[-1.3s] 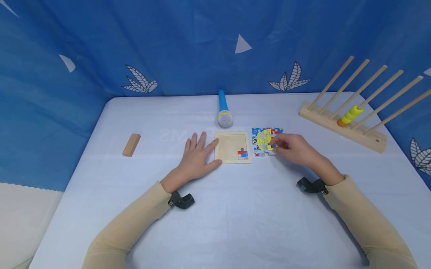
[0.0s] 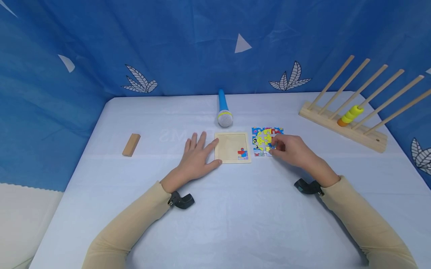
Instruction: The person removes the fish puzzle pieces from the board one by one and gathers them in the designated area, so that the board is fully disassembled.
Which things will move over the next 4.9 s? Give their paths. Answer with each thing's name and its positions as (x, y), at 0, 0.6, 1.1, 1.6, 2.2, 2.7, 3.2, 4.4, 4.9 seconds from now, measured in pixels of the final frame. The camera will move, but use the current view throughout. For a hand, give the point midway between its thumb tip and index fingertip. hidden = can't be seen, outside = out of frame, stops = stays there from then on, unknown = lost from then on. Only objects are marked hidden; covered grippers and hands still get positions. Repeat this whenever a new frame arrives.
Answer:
right hand: (273, 150) (272, 153) (272, 152) (272, 149) (248, 144) (240, 152) (239, 156) stops

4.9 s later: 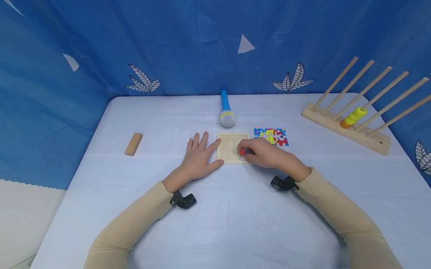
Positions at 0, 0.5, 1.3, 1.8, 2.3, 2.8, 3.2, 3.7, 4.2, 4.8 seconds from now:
red and blue puzzle piece: (244, 151) (244, 151) (278, 142) (285, 149) stops
right hand: (241, 157) (241, 156) (276, 144) (285, 150) stops

